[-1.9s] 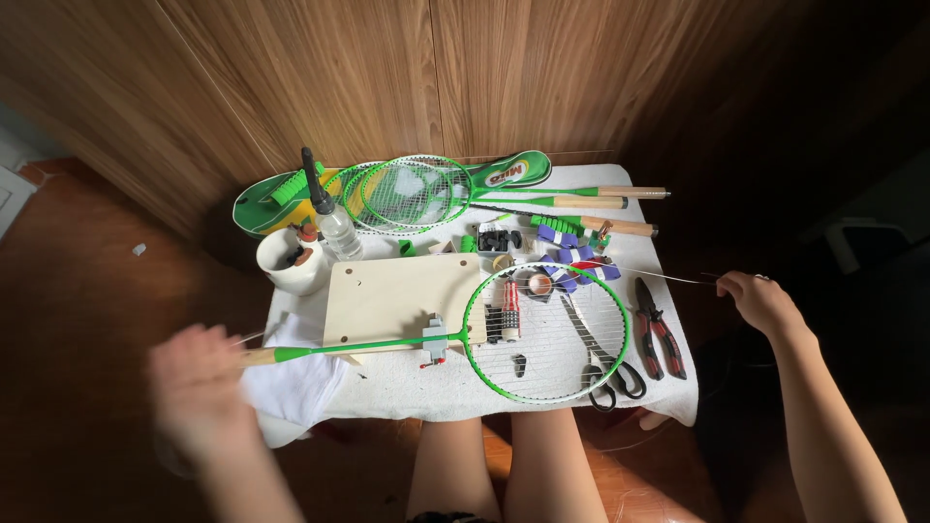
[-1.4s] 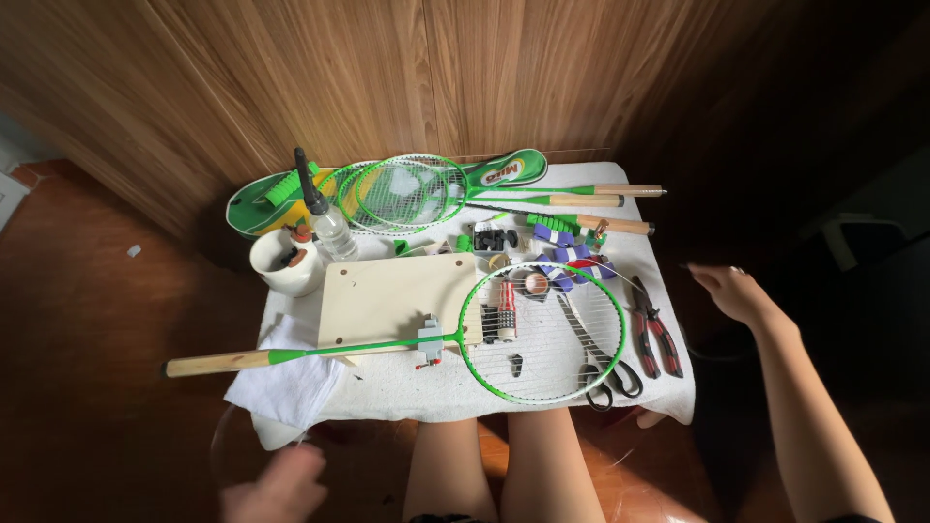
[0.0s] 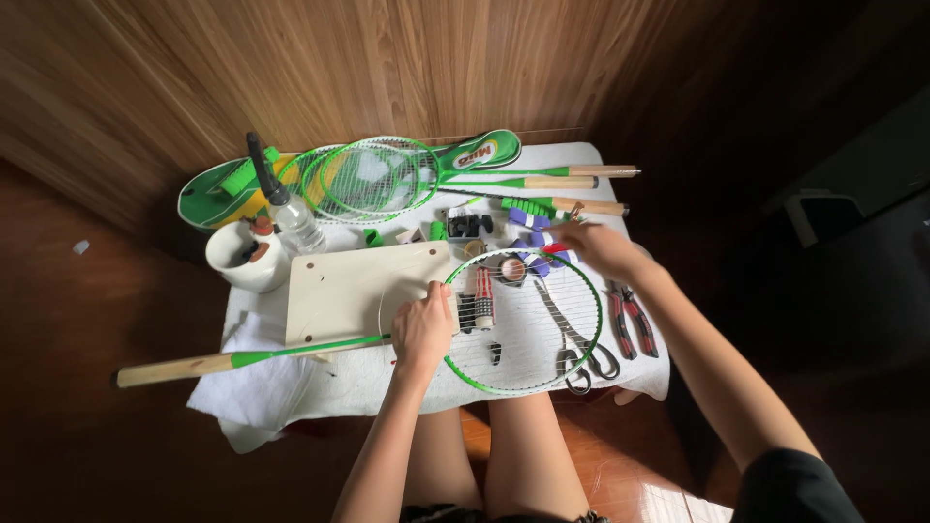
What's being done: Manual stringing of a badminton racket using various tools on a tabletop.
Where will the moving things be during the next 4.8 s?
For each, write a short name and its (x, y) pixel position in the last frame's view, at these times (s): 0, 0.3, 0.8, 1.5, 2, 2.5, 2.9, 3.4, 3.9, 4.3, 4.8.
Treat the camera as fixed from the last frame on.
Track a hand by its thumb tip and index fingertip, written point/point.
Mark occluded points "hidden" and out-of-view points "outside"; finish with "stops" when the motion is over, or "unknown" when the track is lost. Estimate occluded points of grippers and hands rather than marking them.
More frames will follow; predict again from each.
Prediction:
thin white racket string: (516, 254) (520, 256) (587, 252) (637, 252) (521, 255) (675, 261) (525, 257) (651, 241) (636, 309) (619, 399) (550, 403)
left hand: (445, 290)/(442, 295) (443, 290)/(438, 297) (443, 293)/(439, 295) (442, 292)/(438, 300) (442, 291)/(438, 296) (443, 294)/(439, 300) (441, 292)/(436, 296) (441, 299)/(445, 265) (441, 297)/(448, 272) (438, 364)/(439, 340) (504, 421)/(488, 395)
right hand: (566, 234)/(557, 227) (576, 243)/(568, 241) (644, 248)/(638, 242) (724, 249)/(727, 245) (547, 250)/(543, 244) (744, 257)/(733, 252) (547, 251)/(538, 240) (571, 248)/(569, 238) (632, 283)/(629, 259) (657, 389)/(656, 369) (553, 429)/(562, 399)

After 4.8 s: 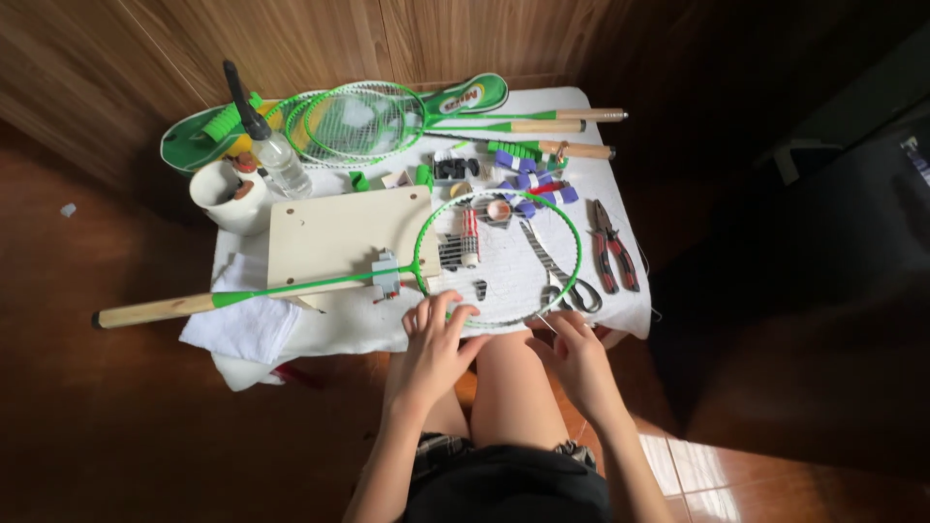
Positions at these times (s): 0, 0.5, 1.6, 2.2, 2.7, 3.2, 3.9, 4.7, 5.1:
thin white racket string: (530, 323) (511, 318) (504, 297) (501, 293) (496, 284) (495, 281) (487, 282) (481, 276) (481, 270)
left hand: (486, 339)/(471, 315) (502, 323)/(475, 315) (489, 301)/(480, 300) (492, 280)/(480, 305) (481, 272)/(474, 306) (479, 273)/(475, 288) (464, 262)/(471, 302) (459, 261)/(461, 301) (453, 259)/(466, 301)
right hand: (533, 346)/(542, 318) (534, 318)/(537, 288) (526, 289)/(528, 293) (517, 293)/(525, 292) (523, 271)/(515, 283) (510, 268)/(512, 289) (505, 272)/(502, 281) (501, 268)/(498, 278) (500, 263)/(496, 271)

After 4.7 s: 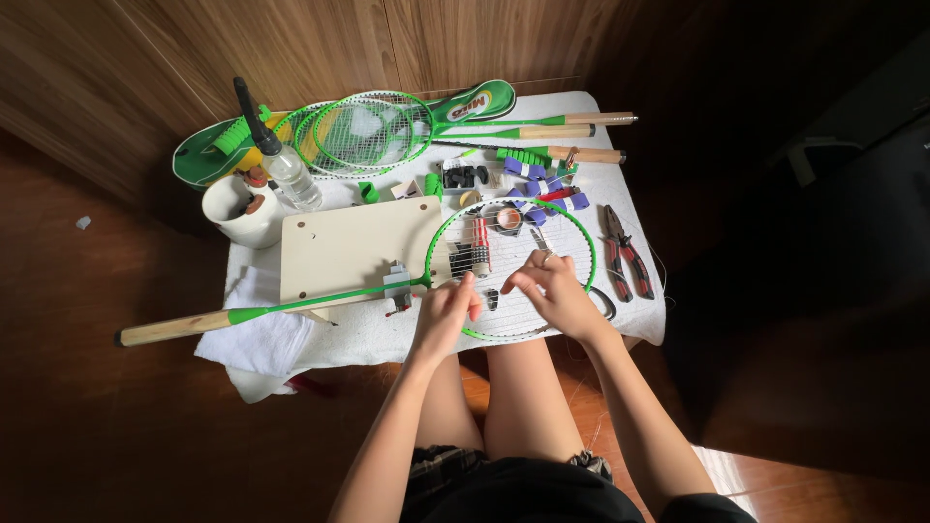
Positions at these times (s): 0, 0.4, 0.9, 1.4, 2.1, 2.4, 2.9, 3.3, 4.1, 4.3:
thin white racket string: (491, 291) (491, 285) (489, 284) (499, 286) (495, 282) (492, 274) (508, 273) (493, 276) (505, 267) (500, 269)
left hand: (469, 276)/(471, 316) (464, 274)/(477, 316) (473, 283)/(481, 307) (490, 292)/(483, 298) (470, 271)/(472, 310) (478, 278)/(481, 293) (468, 268)/(464, 313) (465, 264)/(472, 309) (473, 253)/(470, 299) (462, 256)/(458, 303)
right hand: (512, 283)/(508, 292) (511, 278)/(507, 285) (500, 281)/(505, 295) (510, 278)/(514, 295) (514, 270)/(513, 285) (501, 268)/(510, 287) (549, 260)/(539, 270) (519, 270)/(514, 280) (537, 260)/(532, 268) (545, 255)/(530, 267)

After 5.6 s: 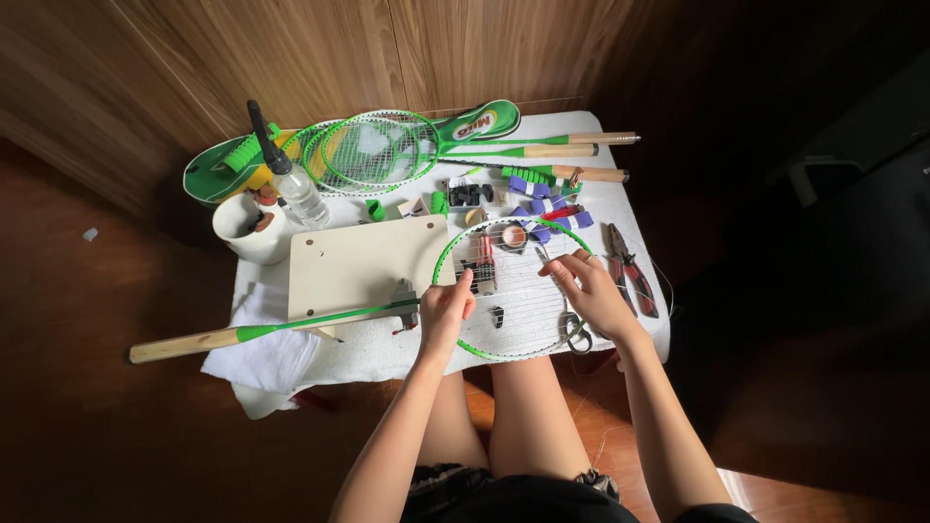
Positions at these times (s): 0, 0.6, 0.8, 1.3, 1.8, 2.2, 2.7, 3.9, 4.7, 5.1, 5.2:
thin white racket string: (509, 278) (497, 268) (504, 270) (510, 269) (493, 273) (493, 274) (508, 271) (507, 269) (507, 271) (489, 275) (488, 266)
left hand: (469, 272)/(463, 318) (475, 272)/(481, 280) (485, 272)/(482, 293) (460, 263)/(462, 306) (463, 264)/(474, 298) (476, 267)/(472, 302) (455, 264)/(461, 304) (476, 271)/(480, 275) (461, 265)/(467, 298) (461, 263)/(476, 278) (462, 262)/(475, 263)
right hand: (549, 269)/(543, 272) (512, 267)/(522, 276) (518, 264)/(527, 277) (558, 262)/(554, 268) (510, 269)/(516, 278) (509, 271)/(512, 275) (560, 266)/(557, 259) (526, 266)/(533, 272) (550, 265)/(543, 264) (505, 277)/(504, 275) (499, 277)/(501, 272)

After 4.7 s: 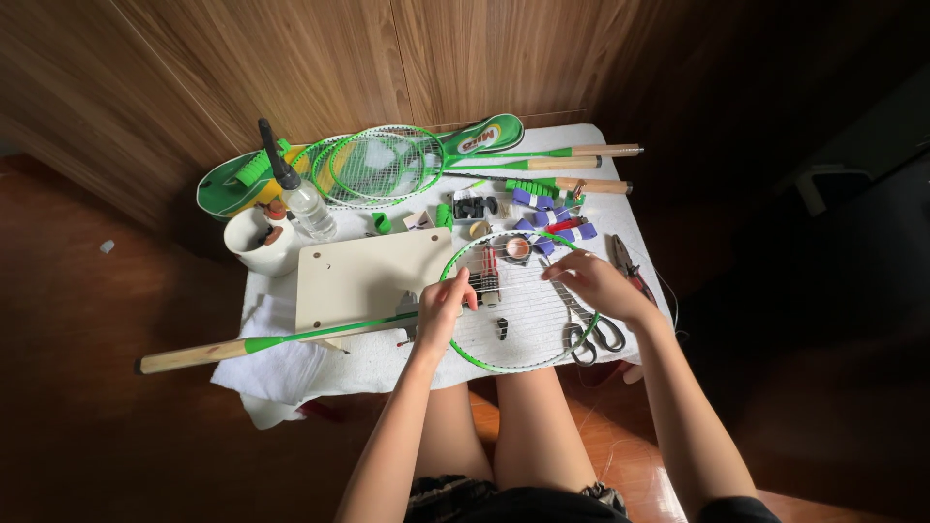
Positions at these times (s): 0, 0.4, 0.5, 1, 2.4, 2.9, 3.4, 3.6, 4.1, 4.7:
thin white racket string: (509, 279) (491, 283) (490, 274) (512, 269) (512, 270) (501, 268) (486, 267) (496, 267) (510, 262) (490, 267)
left hand: (463, 273)/(469, 306) (463, 271)/(478, 286) (464, 271)/(477, 271) (465, 266)/(464, 304) (471, 269)/(465, 305) (459, 263)/(458, 304) (467, 270)/(475, 268) (480, 268)/(474, 285) (457, 254)/(451, 297) (455, 256)/(469, 289)
right hand: (552, 274)/(545, 272) (507, 285)/(506, 283) (500, 285)/(503, 280) (551, 278)/(549, 268) (553, 275)/(551, 269) (542, 269)/(534, 264) (492, 273)/(493, 267) (501, 272)/(500, 268) (557, 268)/(558, 263) (509, 266)/(508, 270)

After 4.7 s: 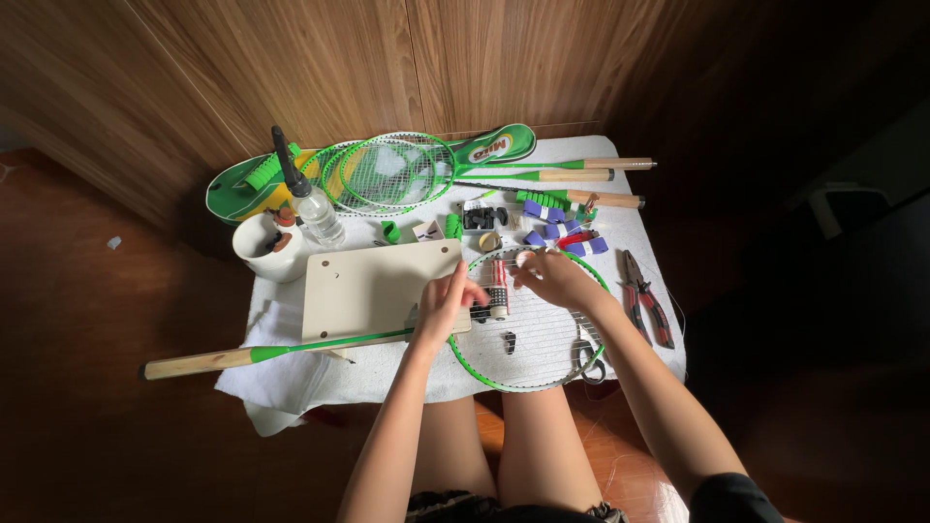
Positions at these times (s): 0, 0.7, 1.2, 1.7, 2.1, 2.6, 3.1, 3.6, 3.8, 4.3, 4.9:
thin white racket string: (497, 276) (519, 272) (509, 265) (494, 265) (500, 267) (500, 271) (512, 270) (503, 264) (487, 266) (488, 270) (484, 263)
left hand: (462, 265)/(476, 299) (469, 262)/(471, 298) (463, 259)/(469, 296) (469, 264)/(484, 268) (477, 267)/(479, 290) (470, 264)/(465, 294) (469, 265)/(465, 296) (473, 267)/(483, 259) (473, 266)/(481, 261) (472, 267)/(479, 267) (464, 261)/(474, 279)
right hand: (516, 275)/(515, 279) (563, 278)/(562, 276) (555, 267)/(555, 262) (500, 275)/(502, 272) (520, 277)/(519, 270) (532, 284)/(524, 282) (547, 271)/(547, 266) (522, 282)/(522, 276) (493, 275)/(497, 274) (498, 283)/(503, 284) (499, 259)/(492, 264)

